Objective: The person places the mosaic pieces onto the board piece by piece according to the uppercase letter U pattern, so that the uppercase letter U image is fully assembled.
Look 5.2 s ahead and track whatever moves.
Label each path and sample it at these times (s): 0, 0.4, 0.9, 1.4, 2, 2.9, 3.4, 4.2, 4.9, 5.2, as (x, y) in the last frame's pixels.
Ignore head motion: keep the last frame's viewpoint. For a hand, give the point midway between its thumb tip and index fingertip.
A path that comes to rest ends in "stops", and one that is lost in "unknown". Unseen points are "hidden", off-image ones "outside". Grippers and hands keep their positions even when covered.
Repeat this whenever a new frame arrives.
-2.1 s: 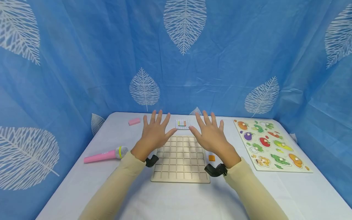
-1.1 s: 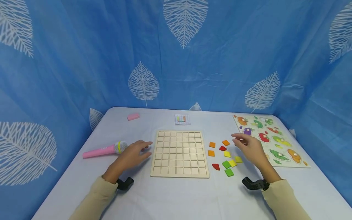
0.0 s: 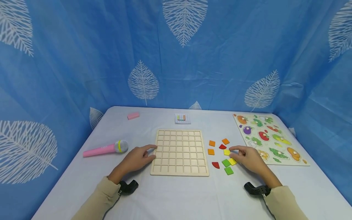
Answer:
yellow square tile: (227, 153) (227, 152) (227, 152) (226, 152) (225, 151) (190, 141) (169, 138) stops
right hand: (231, 154) (231, 154) (231, 154) (231, 154) (230, 153) (192, 142) (172, 138) (168, 138) (172, 140) (179, 150)

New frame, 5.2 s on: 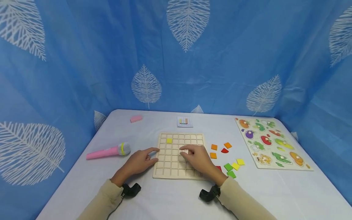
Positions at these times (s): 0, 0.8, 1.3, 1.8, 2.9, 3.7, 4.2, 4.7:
right hand: (181, 152) (224, 167) (240, 169) (240, 169) (240, 169) (240, 169) (241, 169) (238, 164)

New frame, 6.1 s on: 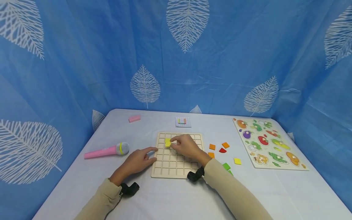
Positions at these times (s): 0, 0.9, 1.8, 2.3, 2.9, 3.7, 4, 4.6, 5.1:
right hand: (171, 144) (169, 145) (182, 145) (205, 157) (239, 161) stops

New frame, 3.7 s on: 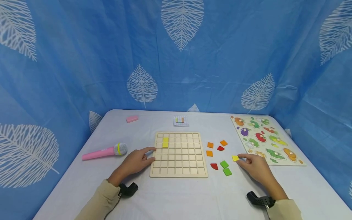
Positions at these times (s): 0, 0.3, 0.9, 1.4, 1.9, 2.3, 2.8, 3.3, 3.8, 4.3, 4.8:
yellow square tile: (235, 158) (235, 158) (235, 158) (234, 158) (225, 155) (205, 154) (174, 151) (165, 150) stops
right hand: (239, 159) (239, 160) (239, 160) (238, 160) (229, 158) (208, 157) (176, 153) (167, 152) (167, 150) (170, 153) (182, 158)

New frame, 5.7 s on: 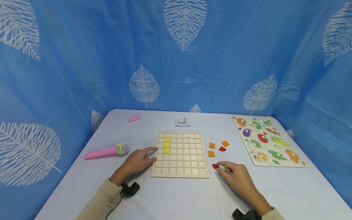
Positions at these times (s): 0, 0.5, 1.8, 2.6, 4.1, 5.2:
red quarter-circle tile: (216, 166) (216, 166) (215, 166) (208, 163) (166, 156) (166, 156)
right hand: (217, 169) (218, 168) (218, 169) (211, 166) (167, 157) (171, 157)

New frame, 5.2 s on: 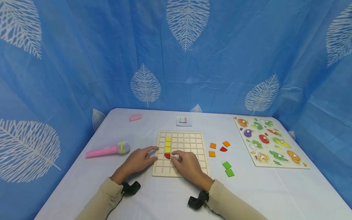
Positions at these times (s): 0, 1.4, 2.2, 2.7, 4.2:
green square tile: (227, 165) (227, 165) (227, 165) (227, 164) (183, 163)
right hand: (173, 157) (234, 165) (232, 169) (232, 168) (186, 165)

